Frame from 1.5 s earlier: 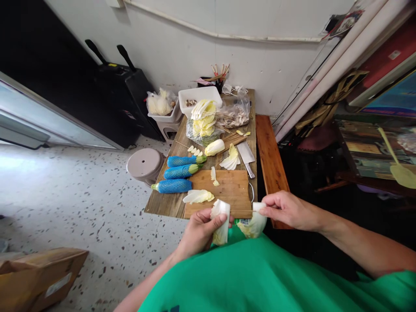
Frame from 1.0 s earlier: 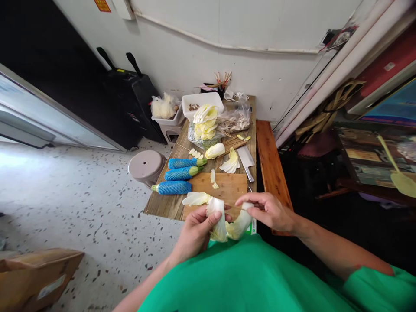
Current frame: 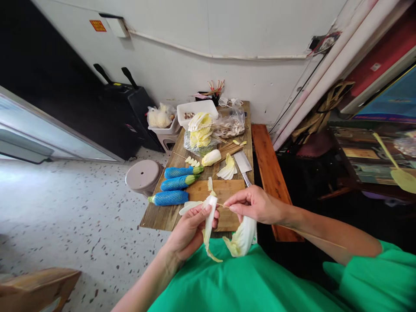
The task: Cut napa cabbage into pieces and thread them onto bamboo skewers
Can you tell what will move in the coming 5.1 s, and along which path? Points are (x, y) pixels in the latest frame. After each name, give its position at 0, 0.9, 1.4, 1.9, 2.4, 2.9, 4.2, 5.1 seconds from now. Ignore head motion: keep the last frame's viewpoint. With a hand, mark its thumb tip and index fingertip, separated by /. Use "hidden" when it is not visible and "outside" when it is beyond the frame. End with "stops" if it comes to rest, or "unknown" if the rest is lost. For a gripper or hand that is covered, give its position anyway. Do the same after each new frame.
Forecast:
bamboo skewer with cabbage pieces: (244, 234) (242, 233) (239, 234) (229, 205) (228, 203) (228, 201) (267, 177) (224, 202)
cabbage strip with thin tip: (209, 220) (208, 218) (208, 220) (201, 210) (204, 207) (212, 204) hidden hidden
left hand: (212, 208)/(215, 211) (214, 208)/(217, 217) (215, 209)/(221, 217) (206, 198)/(211, 203) (209, 203)/(215, 206) (216, 200)/(218, 199) (223, 167)/(220, 167) (201, 197)/(199, 199)
right hand: (230, 210)/(223, 209) (228, 211)/(222, 212) (224, 211)/(226, 213) (236, 206)/(231, 203) (245, 206)/(235, 205) (243, 205)/(233, 207) (276, 180)/(268, 183) (228, 206)/(232, 209)

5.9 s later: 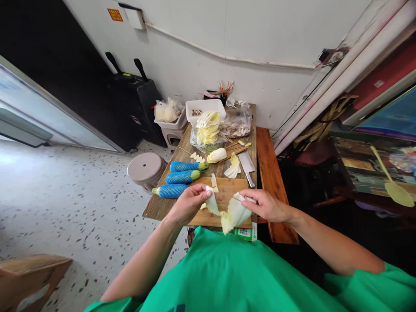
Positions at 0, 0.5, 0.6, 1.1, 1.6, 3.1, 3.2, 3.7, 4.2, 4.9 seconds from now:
bamboo skewer with cabbage pieces: (237, 211) (244, 216) (245, 216) (249, 217) (249, 217) (249, 216) (249, 217) (251, 217) (245, 197) (259, 196)
pale cabbage strip: (212, 202) (220, 203) (220, 204) (224, 202) (224, 201) (229, 200) (230, 203) (231, 202) (226, 198) hidden
left hand: (213, 191)/(213, 194) (222, 189)/(225, 193) (222, 189)/(225, 192) (228, 187)/(230, 191) (231, 188)/(233, 194) (236, 193)/(236, 199) (239, 194)/(238, 200) (240, 195)/(241, 202) (233, 187)/(235, 189) (227, 175)/(226, 175)
right hand: (242, 203)/(237, 203) (240, 198)/(232, 196) (240, 198)/(232, 195) (244, 198)/(233, 193) (243, 198)/(233, 195) (244, 195)/(236, 196) (244, 196)/(236, 199) (245, 196)/(243, 203) (256, 196)/(263, 204) (273, 196)/(280, 207)

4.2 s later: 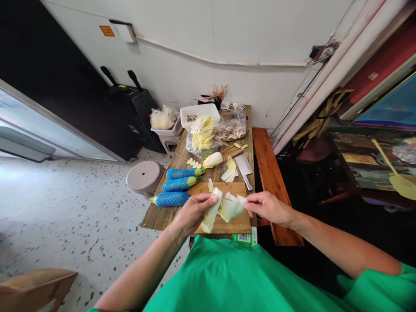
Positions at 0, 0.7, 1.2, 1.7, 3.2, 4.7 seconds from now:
bamboo skewer with cabbage pieces: (233, 207) (250, 203) (259, 191) (253, 181) (214, 221) (217, 219)
pale cabbage strip: hidden hidden (229, 169) (227, 162) (184, 214) (199, 209)
left hand: (218, 199)/(222, 200) (219, 183)/(219, 182) (230, 171)/(227, 169) (224, 164)/(223, 163) (187, 204)/(195, 204) (203, 206)/(207, 208)
right hand: (243, 207)/(251, 214) (264, 203)/(272, 214) (271, 194)/(274, 206) (263, 184)/(266, 194) (227, 215)/(239, 226) (230, 210)/(244, 221)

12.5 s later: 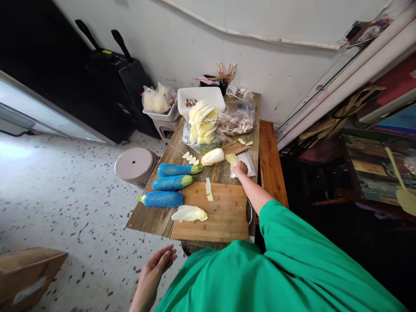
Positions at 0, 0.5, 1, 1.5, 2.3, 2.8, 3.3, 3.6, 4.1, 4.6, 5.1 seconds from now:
yellow-edged cabbage piece: (233, 163) (231, 178) (220, 196) (230, 183) (230, 179) stops
napa cabbage head: (213, 157) (213, 157) (213, 157) (213, 157) (209, 159) (214, 165) (212, 200) (212, 202) (211, 202) (231, 195) (238, 193)
whole cabbage leaf: hidden hidden hidden hidden hidden hidden hidden hidden hidden (201, 202) (219, 203)
left hand: (171, 251)/(172, 247) (171, 256)/(173, 250) (165, 265)/(170, 258) (166, 260)/(169, 254) (172, 259)/(173, 256) (180, 241)/(182, 234) (212, 219)/(208, 205) (210, 221)/(210, 209) (206, 217)/(205, 215) (208, 202)/(203, 196) (224, 212)/(215, 198)
right hand: (233, 164)/(235, 162) (232, 178)/(233, 177) (221, 193)/(220, 192) (231, 182)/(232, 179) (212, 158)/(209, 152) (212, 173)/(213, 171) (214, 214)/(208, 209) (213, 217)/(208, 210) (210, 212)/(209, 214) (234, 201)/(230, 202) (242, 202)/(237, 201)

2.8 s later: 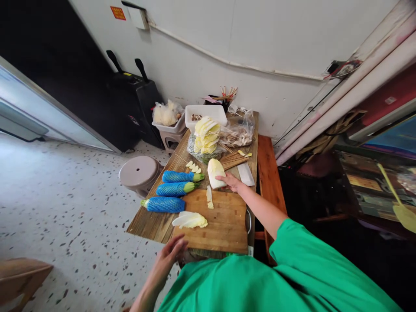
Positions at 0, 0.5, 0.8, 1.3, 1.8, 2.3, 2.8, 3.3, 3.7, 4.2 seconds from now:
napa cabbage head: (216, 173) (213, 206) (213, 208) (212, 209) (231, 203) (238, 201) (226, 209) (224, 210) (232, 211) (229, 212)
whole cabbage leaf: hidden hidden hidden hidden (205, 203) (221, 204) stops
whole cabbage leaf: hidden hidden hidden hidden hidden hidden hidden (220, 213) (211, 208) hidden
left hand: (184, 238)/(185, 234) (214, 218)/(211, 207) (212, 221)/(212, 210) (208, 219)/(208, 217) (211, 205)/(206, 200) (225, 216)/(216, 203) (228, 222)/(221, 211) (224, 225)/(219, 217) (219, 215)/(216, 211) (230, 222)/(222, 209)
right hand: (215, 178)/(215, 177) (217, 215)/(210, 211) (215, 217)/(210, 212) (213, 213)/(211, 217) (234, 204)/(230, 207) (242, 206)/(237, 206) (232, 219)/(234, 209) (226, 220)/(228, 208) (233, 215)/(232, 212) (232, 215)/(232, 209)

